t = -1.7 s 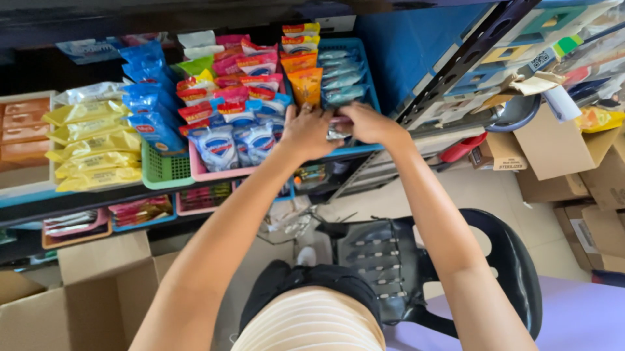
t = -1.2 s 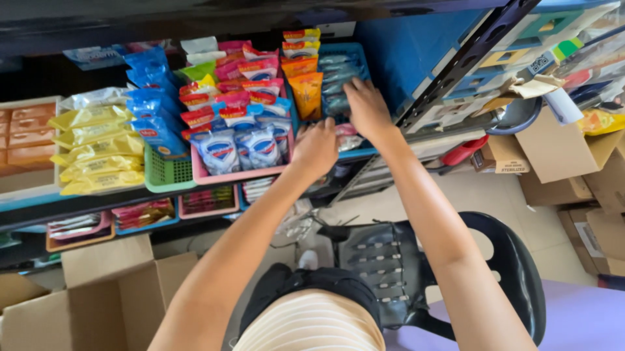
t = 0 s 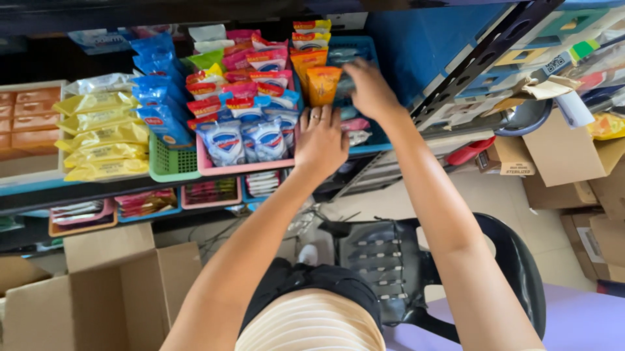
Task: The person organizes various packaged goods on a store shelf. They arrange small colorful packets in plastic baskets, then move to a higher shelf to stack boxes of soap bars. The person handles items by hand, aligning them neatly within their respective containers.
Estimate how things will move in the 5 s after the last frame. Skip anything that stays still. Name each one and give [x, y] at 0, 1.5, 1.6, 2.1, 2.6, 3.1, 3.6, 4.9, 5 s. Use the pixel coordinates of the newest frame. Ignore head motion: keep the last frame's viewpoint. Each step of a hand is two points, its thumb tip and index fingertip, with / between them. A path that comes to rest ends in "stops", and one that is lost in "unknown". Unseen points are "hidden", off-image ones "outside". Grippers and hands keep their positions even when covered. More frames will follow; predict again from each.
yellow and white Safeguard packet: [311, 42] [311, 42] [311, 42] [311, 42] [311, 42] [323, 44] [350, 34] hidden hidden
yellow and white Safeguard packet: [311, 28] [311, 28] [311, 28] [311, 28] [311, 28] [311, 28] [311, 28] [314, 43] [340, 44]
right hand: [350, 91]/[343, 71] [358, 87]/[344, 73] [361, 78]/[346, 73] [354, 60]/[344, 47] [356, 66]/[349, 64] [326, 50]/[333, 33] [367, 21]/[369, 5] [329, 31]/[336, 21] [343, 24]/[349, 13]

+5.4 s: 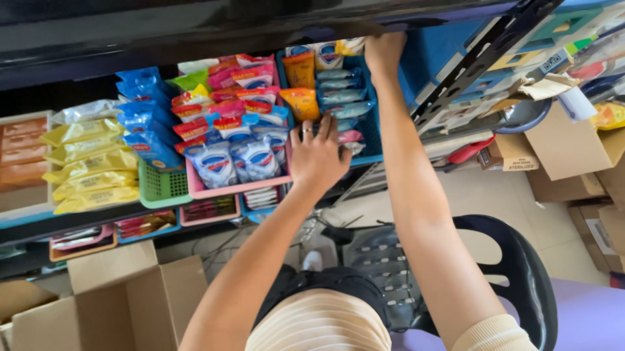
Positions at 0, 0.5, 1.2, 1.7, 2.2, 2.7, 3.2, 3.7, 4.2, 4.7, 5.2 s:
yellow and white Safeguard packet: [350, 47] [336, 53] [329, 58] [342, 55] [338, 55] hidden hidden hidden hidden [350, 52] [350, 52]
right hand: [371, 25]/[376, 14] [345, 45]/[353, 34] [331, 65]/[342, 38] [344, 68]/[363, 40] [345, 55]/[342, 30] [322, 48]/[330, 25] [315, 50]/[316, 34] [339, 61]/[339, 24] [340, 38]/[340, 33] [306, 58]/[312, 44] [326, 83]/[324, 69]

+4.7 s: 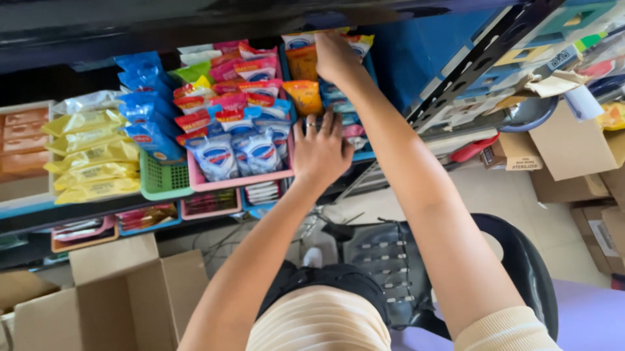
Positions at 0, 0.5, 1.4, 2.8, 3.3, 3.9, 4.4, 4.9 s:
orange soap packet: [304, 97] [304, 97] [304, 97] [304, 97] [304, 97] [308, 94] [306, 58] [309, 56]
orange soap packet: [302, 62] [302, 62] [325, 47] [321, 59] [320, 61] [324, 55] [324, 55] hidden
right hand: [310, 56]/[317, 43] [330, 82]/[328, 68] [343, 27]/[346, 23] [324, 47]/[317, 33] [325, 50]/[321, 49] [313, 95]/[308, 81] [325, 27]/[327, 15] [314, 55]/[316, 23]

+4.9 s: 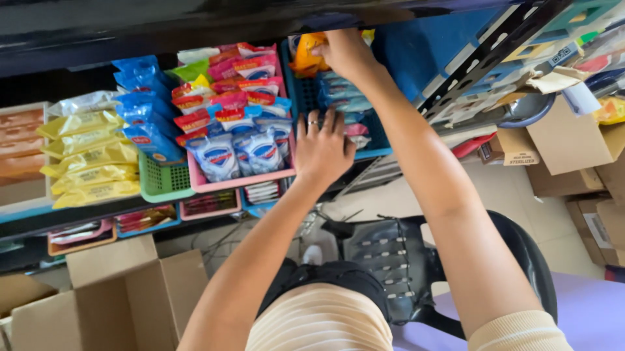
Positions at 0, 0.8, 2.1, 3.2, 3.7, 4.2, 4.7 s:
orange soap packet: [309, 53] [303, 58] hidden [303, 41] [304, 51] stops
bunch of light blue packets: [343, 96] [343, 96] [351, 88] [357, 94] stops
left hand: [348, 142]/[338, 114] [350, 141]/[338, 115] [328, 40]/[328, 22] [318, 74]/[317, 67] [327, 65]/[321, 74] [315, 106]/[315, 99] [320, 116]/[326, 100]
right hand: [313, 52]/[315, 19] [308, 60]/[308, 39] [345, 81]/[344, 69] [371, 108]/[366, 97] [382, 101]/[385, 86] [390, 95]/[389, 84] [387, 96]/[387, 87]

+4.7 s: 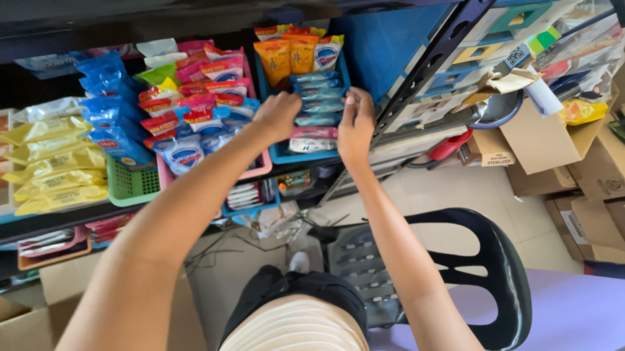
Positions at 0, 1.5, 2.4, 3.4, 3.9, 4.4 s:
orange soap packet: [273, 59] [273, 59] [271, 34] [270, 45] [273, 46] [276, 48]
left hand: [291, 120]/[297, 105] [313, 141]/[311, 128] [295, 51]/[296, 25] [303, 75]/[308, 71] [290, 78]/[297, 76] [268, 81]/[271, 82]
right hand: [351, 98]/[351, 90] [318, 148]/[329, 123] [322, 147]/[338, 119] stops

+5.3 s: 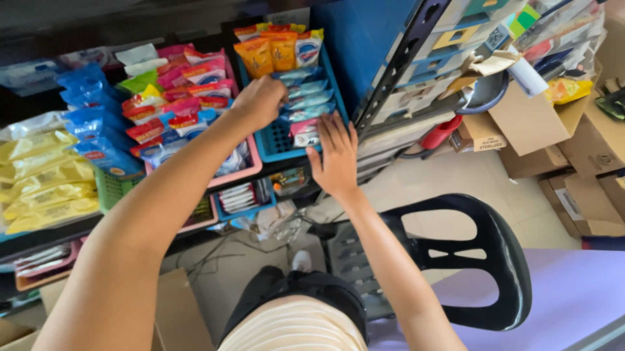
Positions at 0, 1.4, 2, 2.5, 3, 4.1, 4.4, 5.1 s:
bunch of light blue packets: [306, 95] [292, 90] [295, 91] [290, 89] stops
pink soap packet: [304, 127] [311, 118] [289, 126] [301, 120] [290, 123] stops
white soap packet: [306, 139] [306, 134] [309, 135] [311, 130] stops
pink basket of soap packets: [190, 125] [190, 125] [190, 125] [190, 125] [190, 125] [174, 131] [174, 133] [139, 142]
green basket of blue packets: [110, 157] [110, 157] [110, 157] [110, 157] [110, 157] [110, 157] [114, 167] [122, 164]
left hand: [276, 105]/[284, 102] [288, 128]/[289, 121] [262, 119]/[263, 117] [287, 129]/[304, 119] [260, 159]/[266, 150] [160, 203]/[160, 198] [124, 223]/[111, 207] [12, 278]/[7, 261]
right hand: [309, 146]/[320, 119] [303, 146]/[316, 125] [305, 148]/[313, 132] [295, 157]/[297, 134] [317, 155]/[303, 139] [225, 186]/[232, 171] [204, 186]/[216, 177] [98, 227]/[115, 219]

